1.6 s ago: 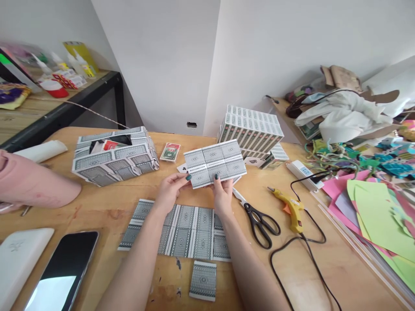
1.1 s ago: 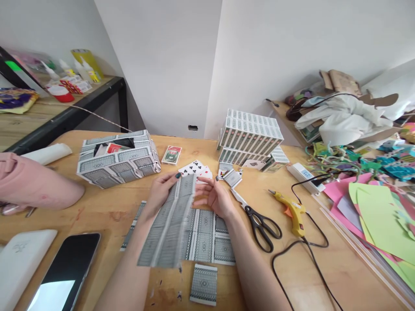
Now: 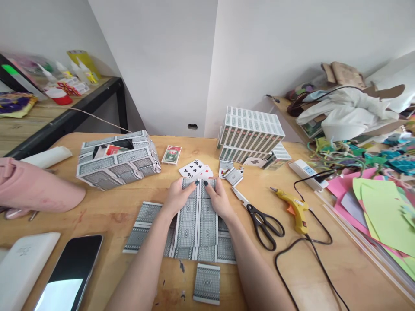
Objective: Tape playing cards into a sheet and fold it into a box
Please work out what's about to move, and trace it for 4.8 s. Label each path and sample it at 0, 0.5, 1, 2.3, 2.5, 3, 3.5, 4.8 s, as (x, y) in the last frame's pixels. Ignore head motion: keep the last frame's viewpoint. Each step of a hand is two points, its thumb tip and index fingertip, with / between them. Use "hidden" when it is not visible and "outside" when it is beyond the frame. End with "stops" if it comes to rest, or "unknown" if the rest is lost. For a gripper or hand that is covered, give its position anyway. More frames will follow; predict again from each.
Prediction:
short panel of taped playing cards: (197, 213) (198, 211) (194, 212) (196, 220) (194, 221) (195, 198) (190, 214) (199, 207)
left hand: (198, 183)/(197, 179) (198, 182)/(196, 177) (192, 181)/(193, 178) (195, 183)/(195, 184) (195, 184)/(196, 185) (181, 172)/(177, 166) (176, 174)/(198, 170) (197, 182)/(197, 179)
right hand: (207, 182)/(206, 176) (207, 182)/(208, 178) (204, 198)/(203, 180) (207, 186)/(201, 185) (206, 187)/(202, 186) (208, 186)/(205, 181) (198, 191)/(198, 198) (206, 183)/(204, 181)

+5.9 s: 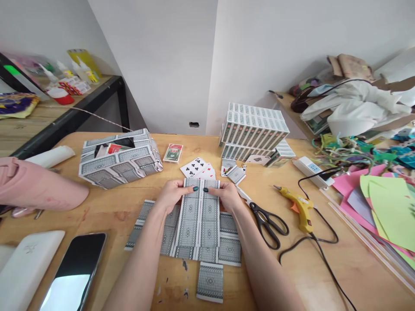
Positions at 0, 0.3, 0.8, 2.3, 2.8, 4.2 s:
short panel of taped playing cards: (200, 213) (200, 214) (201, 219) (202, 213) (203, 208) (202, 190)
left hand: (199, 189)/(197, 186) (199, 192)/(197, 190) (200, 193)/(199, 189) (200, 186)/(198, 181) (197, 179)/(191, 174) (197, 178)/(197, 177)
right hand: (207, 190)/(205, 186) (206, 192)/(204, 187) (206, 191)/(203, 188) (208, 188)/(205, 184) (206, 184)/(202, 181) (209, 180)/(205, 179)

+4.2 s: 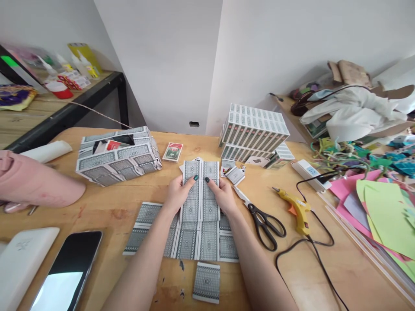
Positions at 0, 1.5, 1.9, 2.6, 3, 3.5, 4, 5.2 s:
short panel of taped playing cards: (201, 190) (199, 172) (201, 166) (202, 165) (201, 197) (195, 189) (189, 179) (215, 175)
left hand: (196, 177)/(196, 176) (191, 174)/(193, 173) (195, 182)/(193, 180) (196, 180)/(194, 178) (190, 180)/(189, 184) (190, 174)/(190, 169) (182, 172)/(178, 166) (204, 185)/(203, 182)
right hand: (209, 180)/(205, 179) (208, 181)/(203, 178) (204, 188)/(202, 185) (202, 186)/(201, 182) (221, 175)/(214, 172) (206, 182)/(203, 178) (209, 185)/(209, 181) (217, 175)/(221, 167)

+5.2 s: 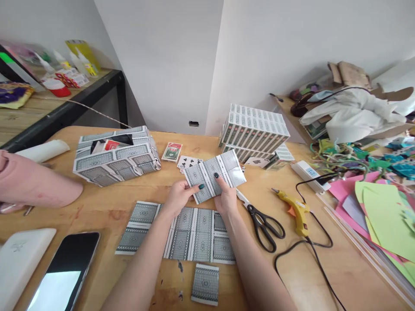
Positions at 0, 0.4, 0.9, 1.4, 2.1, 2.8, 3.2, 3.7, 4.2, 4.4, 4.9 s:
short panel of taped playing cards: (215, 176) (215, 175) (216, 175) (216, 176) (213, 174) (185, 174) (187, 176) stops
left hand: (204, 186)/(203, 183) (205, 186)/(204, 182) (206, 186)/(204, 181) (204, 185)/(204, 180) (199, 181)/(198, 176) (184, 172)/(182, 163) (189, 174)/(184, 164) (193, 178)/(187, 167) stops
right hand: (217, 176)/(221, 167) (214, 177)/(219, 167) (214, 178)/(220, 168) (214, 178)/(219, 168) (216, 178)/(217, 168) (203, 186)/(203, 184) (199, 189)/(196, 186) (201, 188)/(199, 183) (201, 187)/(201, 181) (199, 187)/(199, 179) (196, 192)/(199, 182)

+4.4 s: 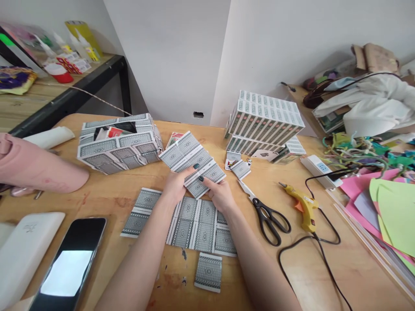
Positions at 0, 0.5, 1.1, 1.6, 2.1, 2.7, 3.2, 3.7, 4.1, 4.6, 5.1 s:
short panel of taped playing cards: (193, 165) (193, 167) (188, 168) (188, 172) (188, 173) (188, 172) (206, 155) (198, 168) (206, 173) stops
left hand: (198, 168)/(193, 156) (198, 168)/(192, 157) (194, 169)/(190, 160) (195, 172)/(190, 163) (195, 172)/(191, 163) (194, 172)/(191, 163) (192, 169)/(191, 151) (187, 167)/(192, 163) (198, 169)/(199, 164) (199, 172)/(199, 168) (198, 172)/(198, 171)
right hand: (203, 178)/(203, 170) (200, 183)/(203, 173) (209, 177)/(208, 178) (206, 179)/(204, 182) (208, 179)/(206, 182) (208, 179)/(207, 182) (206, 182)/(205, 169) (224, 169)/(222, 162) (219, 170)/(215, 164) (217, 172)/(215, 170) (217, 171)/(214, 167)

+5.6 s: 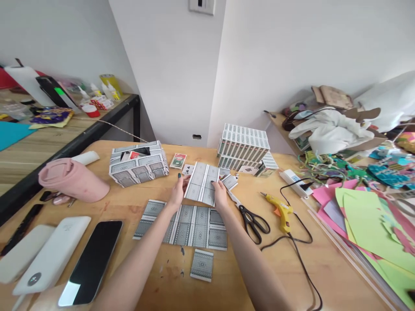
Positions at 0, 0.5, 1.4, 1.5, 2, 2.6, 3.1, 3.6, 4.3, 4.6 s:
short panel of taped playing cards: (202, 183) (220, 205) (202, 186) (202, 186) (202, 186) (203, 184) (193, 181) (199, 222) (180, 231) (189, 229)
long sheet of taped playing cards: (182, 225) (183, 224) (191, 226) (191, 225) (192, 226) (191, 227) (191, 227) (179, 222) (211, 225) (221, 221)
left hand: (182, 175)/(192, 176) (144, 220)/(140, 211) (168, 227)/(168, 208) (169, 226)/(170, 207) (167, 209)/(170, 204) (198, 200)/(198, 191) (181, 193)/(183, 189) (190, 239)/(185, 228) (163, 220)/(166, 215) (173, 208)/(175, 207)
right hand: (213, 180)/(211, 179) (231, 201)/(227, 201) (217, 231)/(216, 208) (216, 231)/(216, 209) (221, 238)/(222, 214) (222, 234)/(224, 216) (222, 234)/(224, 216) (219, 236)/(223, 216) (226, 230)/(223, 217) (231, 233)/(226, 216)

